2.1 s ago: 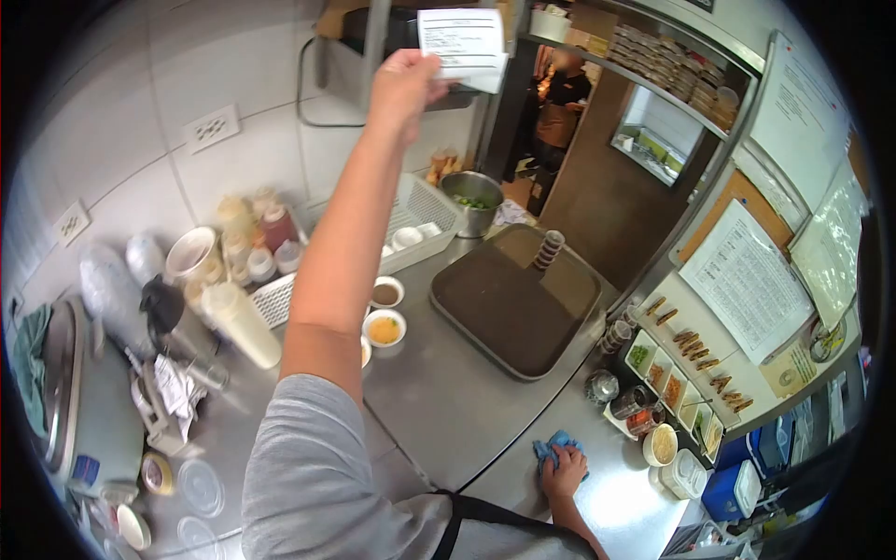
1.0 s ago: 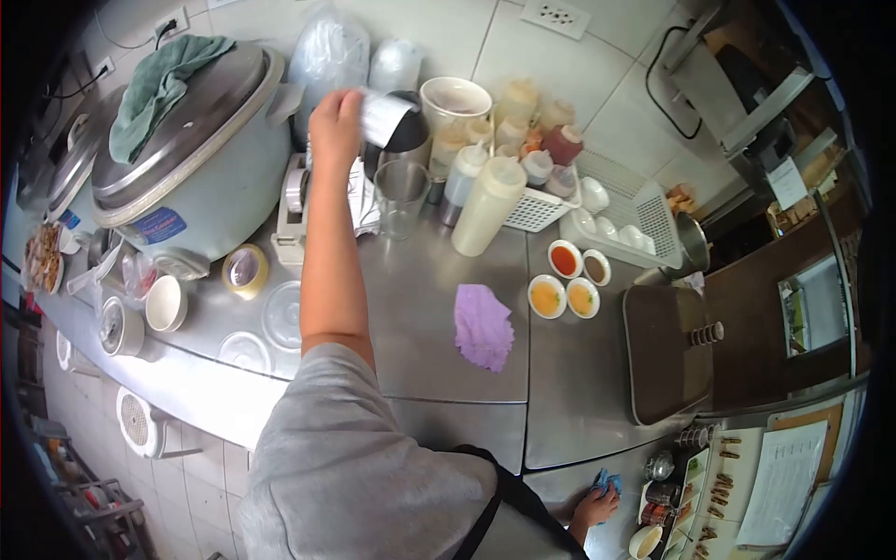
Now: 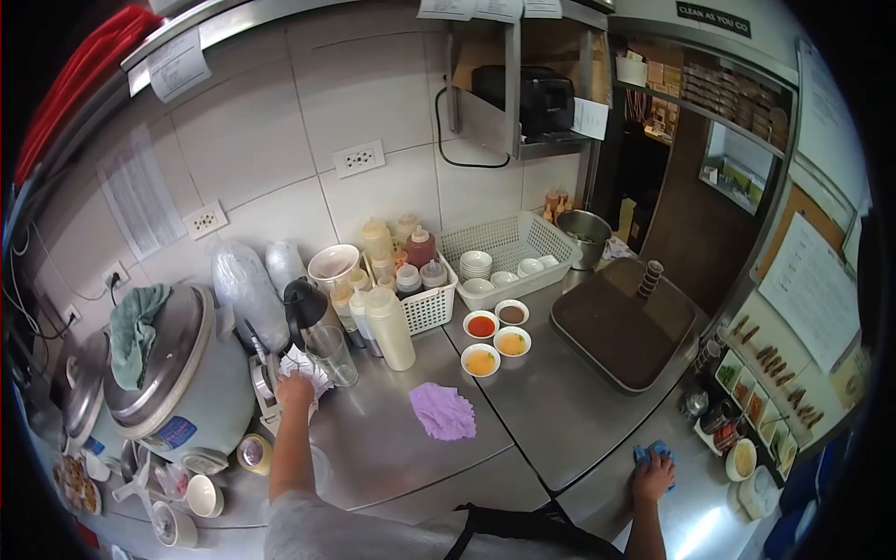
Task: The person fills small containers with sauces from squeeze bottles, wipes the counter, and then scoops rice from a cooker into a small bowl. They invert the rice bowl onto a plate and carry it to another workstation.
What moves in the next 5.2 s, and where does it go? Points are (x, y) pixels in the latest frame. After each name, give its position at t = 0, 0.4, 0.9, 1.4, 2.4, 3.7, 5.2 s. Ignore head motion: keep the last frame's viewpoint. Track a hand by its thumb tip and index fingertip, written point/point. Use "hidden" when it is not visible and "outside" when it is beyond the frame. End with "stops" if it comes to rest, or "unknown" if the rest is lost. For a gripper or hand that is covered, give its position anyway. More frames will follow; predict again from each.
blue cleaning cloth: (652, 456) (608, 456) (473, 425) stops
left hand: (305, 377)/(293, 373) (360, 390)/(349, 374) (476, 437)/(463, 414) (605, 444)/(613, 416) outside outside unknown
right hand: (645, 465)/(654, 453) (616, 451)/(617, 444) (504, 466)/(501, 449) (661, 556)/(665, 548) unknown

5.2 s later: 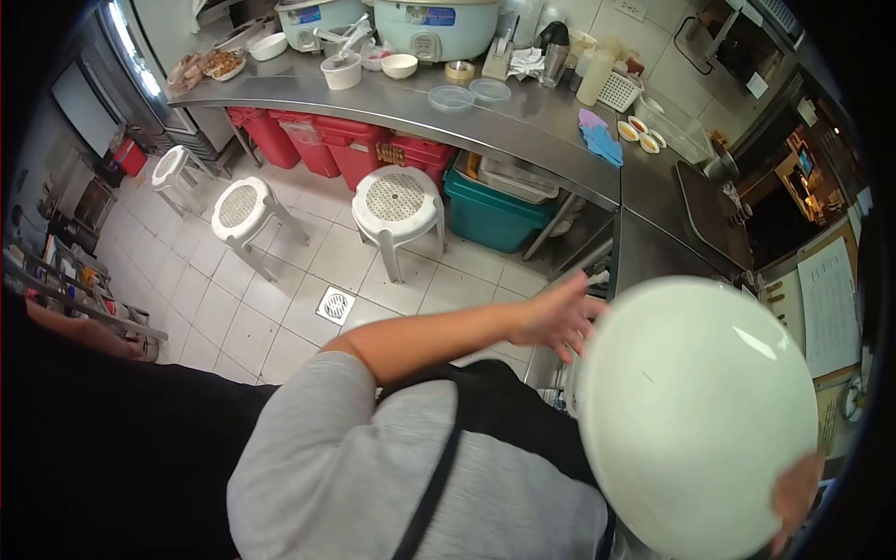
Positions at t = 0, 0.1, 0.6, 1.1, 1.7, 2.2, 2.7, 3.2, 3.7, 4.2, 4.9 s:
large white plate: (697, 417) (639, 343) (410, 132) (261, 113) (211, 87) (228, 57) (252, 30) (252, 18) (252, 20) (265, 25) (255, 27)
green towel: hidden hidden outside outside outside outside outside (237, 22) (263, 0) (252, 20) (258, 1)
left hand: (586, 273)/(612, 320) (522, 221)/(572, 274) (339, 152)/(362, 152) (218, 149)/(230, 140) (177, 116)/(187, 109) (200, 77)/(209, 75) (225, 44)/(234, 44) (228, 31)/(236, 27) (230, 29)/(240, 26) stops
right hand: (735, 468)/(730, 410) (742, 434)/(728, 369) (493, 87)/(477, 69) (345, 18)/(348, 14) outside outside outside (237, 34)/(232, 21) (274, 6)/(271, 3) (241, 33)/(237, 20) (269, 11)/(268, 8)

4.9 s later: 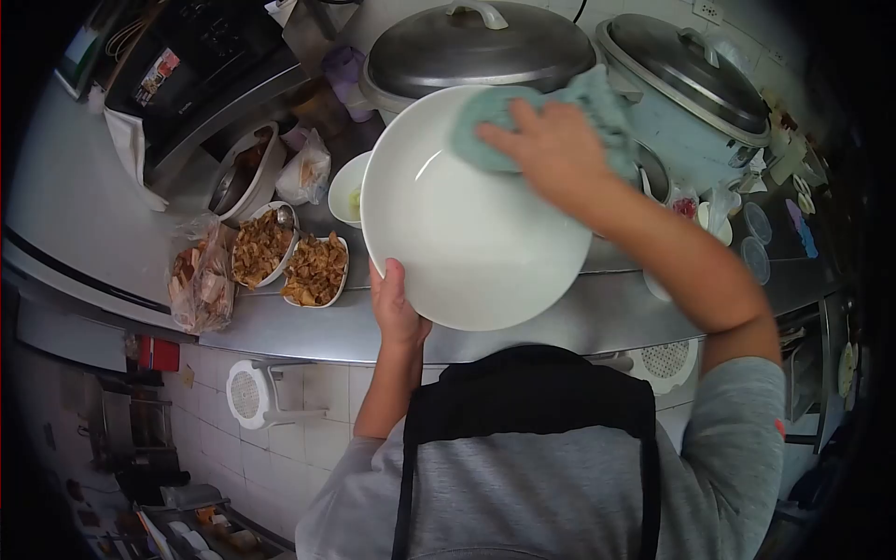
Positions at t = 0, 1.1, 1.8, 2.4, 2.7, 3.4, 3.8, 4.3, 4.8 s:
large white plate: (476, 209) (425, 277) (423, 275) stops
green towel: (543, 129) (710, 51) (691, 37) hidden hidden hidden hidden hidden hidden
steel rice cooker lid: (480, 50) (480, 50) (475, 52) (665, 47) (686, 58) (675, 56) stops
white rice paddle: (649, 196) (649, 196) (649, 196) (649, 196) (649, 196) (649, 196) (659, 188) (675, 151) (665, 164)
left hand: (389, 259)/(394, 227) (366, 322)/(375, 309) (368, 317)/(380, 305) (366, 316)/(365, 305) (362, 319)/(360, 310) (392, 241)/(382, 220) (621, 193)/(622, 175) (598, 169)/(598, 175) (619, 168)/(618, 146)
right hand: (519, 149)/(496, 133) (680, 54)/(696, 38) (475, 1)/(486, 2) outside (688, 10)/(699, 17) (656, 37)/(666, 27) (665, 196)/(666, 191) (703, 162)/(692, 150) (685, 213)/(689, 199)

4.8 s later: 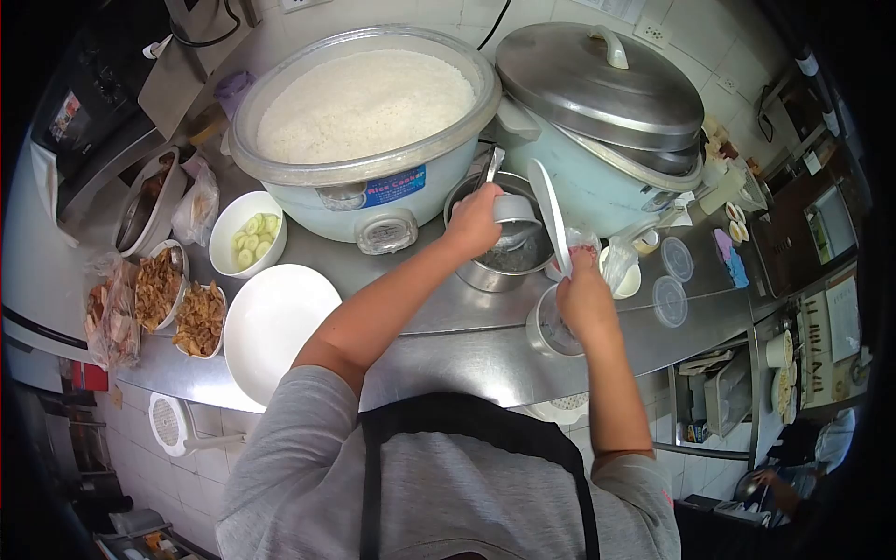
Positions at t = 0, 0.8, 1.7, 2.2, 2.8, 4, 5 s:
small metal rice bowl: (511, 218) (506, 214) (521, 111) (277, 59) (271, 76) (327, 74) (280, 84)
white rice paddle: (552, 218) (559, 242) (609, 190) (460, 60) (416, 104) (363, 22) (392, 128)
left hand: (494, 222)/(497, 196) (478, 231)/(496, 209) (464, 104)/(496, 103) (219, 67)/(249, 58) (212, 85)/(240, 75) (290, 67)/(307, 65) (237, 81)/(256, 75)
right hand: (568, 279)/(576, 262) (545, 319)/(559, 293) (602, 240)/(616, 213) (466, 51)/(459, 46) (417, 104)/(419, 99) (408, 33)/(386, 9) (410, 114)/(394, 113)

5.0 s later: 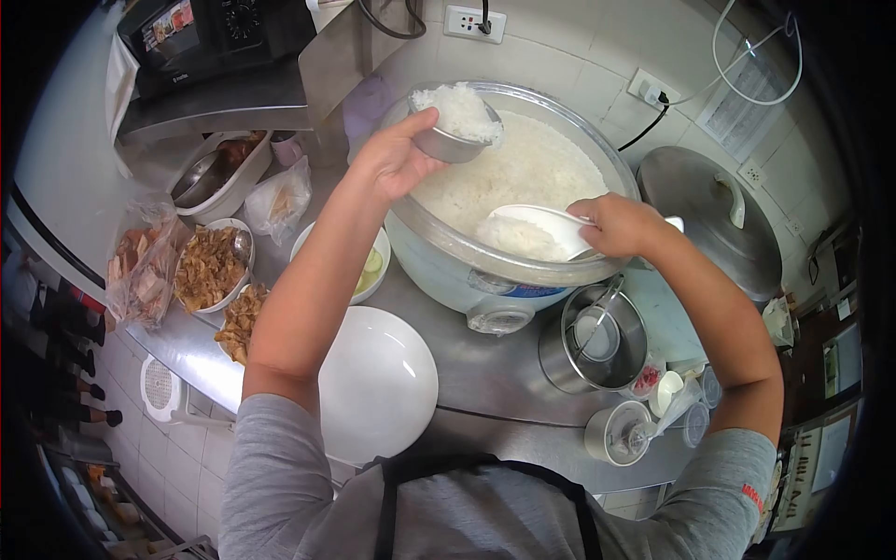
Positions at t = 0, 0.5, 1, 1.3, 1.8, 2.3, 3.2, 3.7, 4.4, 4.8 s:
small metal rice bowl: (454, 123) (451, 133) (518, 150) (520, 153) (502, 124) (517, 130) (459, 117) (421, 120) (513, 146) (526, 150)
white rice paddle: (563, 231) (560, 145) (572, 133) (573, 148) (596, 163) (565, 114) (557, 231) (523, 203) (574, 147) (586, 154)
left hand: (437, 108)/(448, 108) (437, 119)/(446, 119) (503, 129)/(512, 135) (504, 139)/(513, 143) (499, 130)/(494, 119) (512, 143)/(502, 129) (394, 113)/(446, 102) (354, 115)/(424, 90) (461, 124)/(515, 118) (478, 116)/(540, 119)
right hand: (592, 231)/(572, 219) (582, 169)/(572, 156) (615, 176)/(586, 142) (628, 182)/(589, 156) (593, 196)/(602, 153) (587, 177)/(581, 123) (591, 234)/(566, 217) (551, 214)/(534, 205) (618, 203)/(589, 151) (633, 203)/(607, 157)

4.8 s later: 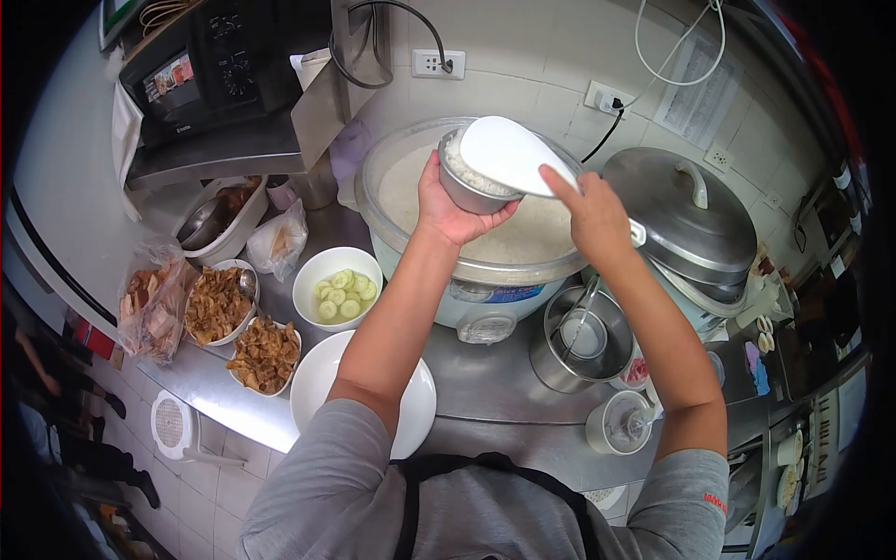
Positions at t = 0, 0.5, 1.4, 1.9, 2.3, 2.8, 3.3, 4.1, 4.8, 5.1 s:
small metal rice bowl: (482, 171) (477, 169) (479, 168) (483, 165) (463, 149) (471, 162) (471, 174) (487, 204) (322, 421) (357, 406)
white rice paddle: (532, 165) (529, 205) (535, 167) (530, 144) (566, 178) (514, 198) (544, 192) (560, 215) (607, 351) (607, 351)
left hand: (438, 148)/(490, 143) (436, 152)/(481, 143) (440, 140)/(482, 146) (438, 136)/(483, 140) (408, 148)/(450, 119) (416, 160)/(457, 138) (424, 144)/(473, 144) (429, 177)/(488, 170) (290, 410)/(316, 389) (374, 430)/(366, 383)
right hand: (581, 201)/(548, 164) (536, 233)/(536, 216) (547, 186)/(543, 179) (547, 159)/(544, 157) (586, 162)/(553, 180) (534, 177)/(511, 192) (558, 180)/(540, 187) (589, 244)/(576, 223) (644, 332)/(643, 294) (556, 372)/(544, 327)

